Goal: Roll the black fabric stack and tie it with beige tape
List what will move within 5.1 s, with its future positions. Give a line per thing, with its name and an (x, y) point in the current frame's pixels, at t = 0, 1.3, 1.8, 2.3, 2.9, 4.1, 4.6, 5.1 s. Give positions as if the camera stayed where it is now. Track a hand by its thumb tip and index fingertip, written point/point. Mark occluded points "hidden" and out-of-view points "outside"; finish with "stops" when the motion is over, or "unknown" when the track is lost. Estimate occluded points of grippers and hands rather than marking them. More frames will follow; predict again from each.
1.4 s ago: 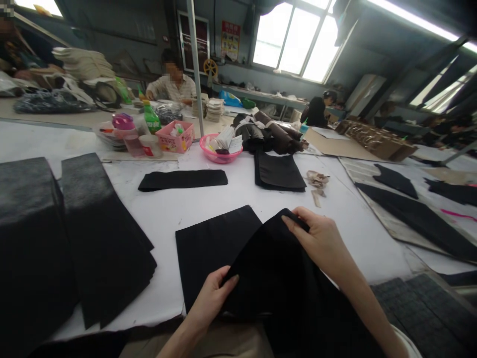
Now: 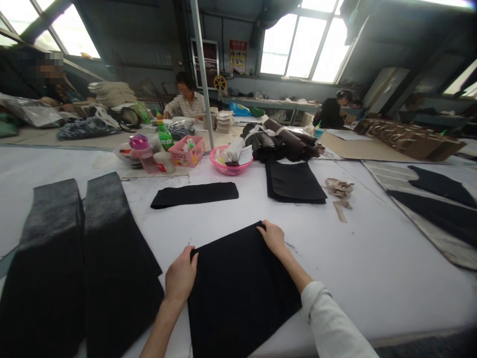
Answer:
black fabric stack: (238, 288) (240, 292) (240, 292) (240, 292) (240, 290) (267, 230) (285, 206) (294, 188)
left hand: (196, 253)/(194, 248) (214, 265)/(201, 247) (213, 267)/(202, 247) (212, 271)/(199, 251) (213, 273)/(204, 256) unknown
right hand: (260, 226)/(262, 226) (240, 241)/(242, 226) (256, 233)/(259, 218) (247, 275)/(247, 253) (283, 293)/(289, 274) unknown

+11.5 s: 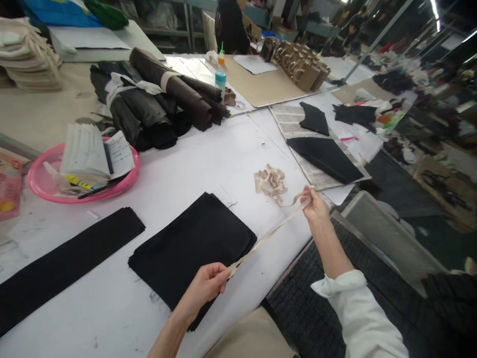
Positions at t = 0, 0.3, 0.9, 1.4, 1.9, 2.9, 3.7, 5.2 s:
black fabric stack: (192, 251) (192, 251) (192, 251) (192, 251) (191, 256) (191, 256) (192, 255) (193, 263)

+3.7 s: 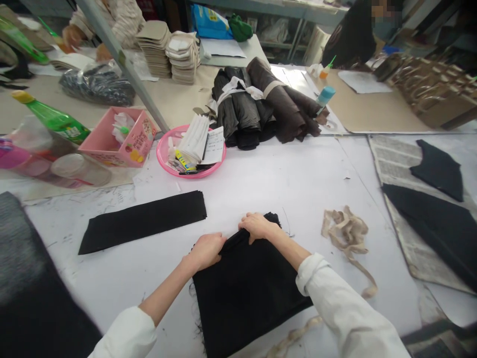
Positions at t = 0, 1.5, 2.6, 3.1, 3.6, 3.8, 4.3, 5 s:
black fabric stack: (246, 283) (245, 296) (246, 291) (247, 297) (246, 307) (249, 312) (251, 321) (260, 330)
left hand: (217, 254)/(222, 248) (219, 276)/(232, 261) (232, 269)/(237, 256) (232, 277)/(239, 263) (236, 308)/(244, 270) (235, 310)/(244, 272) (242, 329)/(249, 285) (254, 335)/(254, 300)
right hand: (250, 244)/(241, 230) (251, 277)/(237, 246) (256, 269)/(242, 253) (261, 285)/(252, 260) (262, 288)/(252, 274) (262, 308)/(252, 277) (264, 323)/(253, 281) (279, 348)/(281, 320)

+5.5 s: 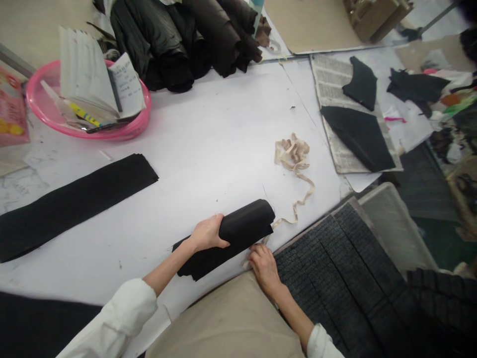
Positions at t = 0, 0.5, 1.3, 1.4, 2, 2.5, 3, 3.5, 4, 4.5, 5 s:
beige tape: (293, 161) (292, 161) (292, 159) (292, 159) (292, 160) (292, 160) (287, 174) stops
right hand: (252, 258)/(249, 260) (224, 226)/(225, 228) (191, 207)/(193, 195) (210, 212)/(208, 199) (232, 222)/(229, 221) (232, 228)/(228, 226) (246, 258)/(240, 260) (246, 257)/(243, 258) (259, 266)/(254, 268) (238, 254)/(241, 258) (243, 253)/(241, 254)

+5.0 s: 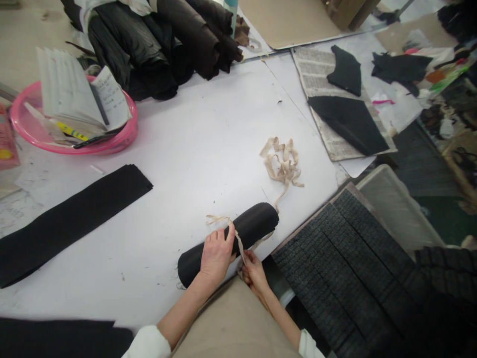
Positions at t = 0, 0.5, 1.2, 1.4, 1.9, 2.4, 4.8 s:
black fabric stack: (228, 245) (229, 244) (229, 242) (229, 241) (230, 246) (233, 247) (233, 314)
beige tape: (282, 169) (282, 169) (282, 167) (282, 167) (283, 167) (283, 167) (260, 180)
left hand: (232, 249)/(233, 224) (233, 250)/(233, 224) (238, 227)/(233, 226) (237, 223)/(233, 226) (236, 223)/(234, 232) (239, 226)/(236, 235) (197, 295)/(208, 277)

